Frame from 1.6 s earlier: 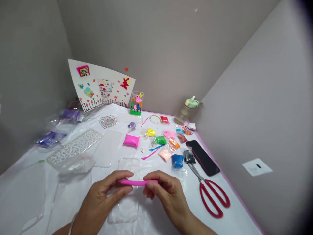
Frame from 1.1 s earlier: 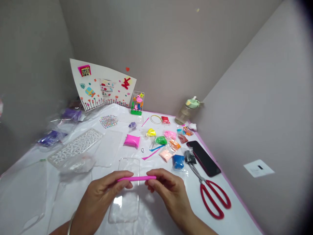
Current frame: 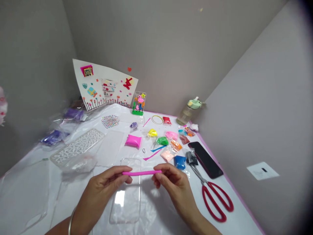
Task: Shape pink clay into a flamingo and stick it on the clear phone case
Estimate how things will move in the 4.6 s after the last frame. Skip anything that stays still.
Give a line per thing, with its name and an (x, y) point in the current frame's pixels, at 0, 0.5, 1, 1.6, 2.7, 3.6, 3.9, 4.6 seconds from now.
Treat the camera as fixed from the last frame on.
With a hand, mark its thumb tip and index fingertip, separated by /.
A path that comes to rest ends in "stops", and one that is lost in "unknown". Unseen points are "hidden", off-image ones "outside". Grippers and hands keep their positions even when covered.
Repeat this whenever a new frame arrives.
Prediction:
pink clay piece: (142, 173) (141, 172) (139, 176) (139, 169) (139, 167) (142, 185) (131, 184) (133, 176)
left hand: (127, 174)/(130, 170) (128, 175)/(127, 168) (126, 174)/(128, 173) (127, 170)/(127, 169) (118, 161)/(119, 161) (137, 203)/(141, 177) (134, 184)/(135, 187) (130, 175)/(131, 178)
right hand: (155, 172)/(153, 172) (157, 170)/(155, 173) (155, 173)/(153, 173) (153, 174)/(154, 172) (161, 168)/(160, 170) (145, 189)/(145, 188) (150, 174)/(148, 180) (145, 179)/(144, 167)

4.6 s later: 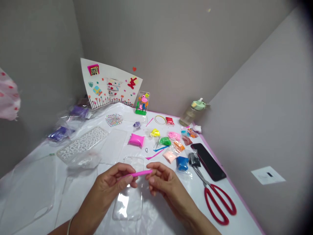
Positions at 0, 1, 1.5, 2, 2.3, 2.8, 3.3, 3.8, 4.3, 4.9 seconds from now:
pink clay piece: (137, 174) (134, 177) (133, 182) (131, 181) (130, 181) (131, 182) (131, 183) (131, 183) (130, 181) (132, 187)
left hand: (134, 173)/(135, 176) (138, 178)/(138, 175) (142, 186)/(140, 187) (141, 182)/(142, 182) (141, 181)/(140, 185) (141, 181)/(140, 186) (141, 185)/(140, 187) (142, 187)/(140, 186) (139, 183)/(139, 187) (143, 194)/(141, 186)
right hand: (149, 178)/(147, 166) (149, 177)/(149, 175) (145, 180)/(147, 179) (143, 184)/(143, 188) (137, 194)/(138, 186) (139, 190)/(139, 185) (140, 186)/(139, 189) (143, 185)/(141, 189) (142, 184)/(142, 184) (142, 187)/(143, 191)

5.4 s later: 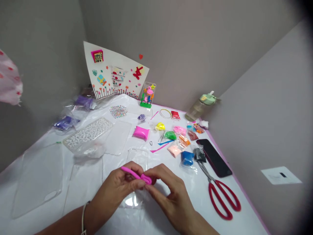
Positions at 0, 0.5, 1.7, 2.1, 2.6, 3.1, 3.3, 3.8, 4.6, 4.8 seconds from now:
pink clay piece: (139, 177) (143, 177) (146, 176) (147, 177) (148, 181) (149, 184) (148, 187) (149, 189) (149, 190) (148, 187)
left hand: (147, 180)/(144, 178) (145, 177)/(142, 175) (146, 178)/(143, 168) (146, 177)/(145, 168) (142, 173)/(140, 168) (142, 173)/(142, 176) (142, 176)/(143, 180) (140, 178)/(143, 183) (142, 181)/(145, 183) (142, 177)/(144, 181)
right hand: (145, 186)/(143, 179) (146, 185)/(145, 181) (147, 181)/(148, 180) (145, 184)/(146, 179) (146, 180)/(146, 185) (147, 181)/(144, 186) (145, 180)/(142, 190) (144, 180)/(142, 190) (145, 181)/(143, 193) (146, 181)/(141, 189)

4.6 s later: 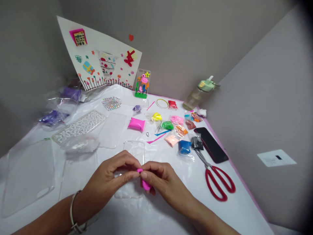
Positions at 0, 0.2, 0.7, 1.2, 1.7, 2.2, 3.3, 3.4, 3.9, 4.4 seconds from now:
pink clay piece: (144, 181) (143, 178) (141, 175) (140, 174) (140, 176) (140, 177) (141, 171) stops
left hand: (138, 172)/(140, 174) (137, 169)/(139, 172) (138, 171)/(143, 169) (139, 169)/(139, 171) (139, 172)/(139, 174) (139, 179)/(135, 177) (140, 175)/(141, 170) (139, 170)/(141, 169) (141, 169)/(139, 168) (142, 169)/(139, 161)
right hand: (139, 173)/(139, 184) (140, 172)/(137, 180) (138, 176)/(135, 179) (139, 174)/(137, 175) (139, 175)/(137, 178) (140, 177)/(139, 175) (141, 171)/(143, 172) stops

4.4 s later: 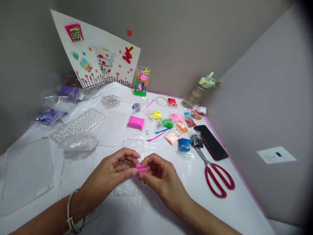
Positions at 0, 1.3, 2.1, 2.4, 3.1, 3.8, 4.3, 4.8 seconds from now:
pink clay piece: (140, 168) (138, 164) (138, 163) (139, 163) (139, 161) (139, 161) (138, 156) (135, 153)
left hand: (141, 167)/(138, 159) (141, 166)/(138, 160) (139, 164)/(138, 158) (139, 167)/(136, 154) (134, 166)/(137, 159) (135, 165)/(136, 159) (133, 161)/(131, 157) (130, 156)/(131, 155)
right hand: (136, 173)/(140, 170) (137, 170)/(141, 163) (138, 167)/(141, 162) (139, 164)/(143, 160) (138, 169)/(141, 160) (141, 168)/(140, 163) (141, 162)/(140, 159) (139, 157)/(137, 154)

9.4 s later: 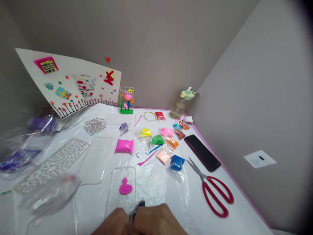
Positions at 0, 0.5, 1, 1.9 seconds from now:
clear phone case: (121, 194) (121, 194) (121, 194) (128, 191)
right hand: outside (134, 234)/(142, 215) (135, 228)/(137, 205) outside/(142, 206)

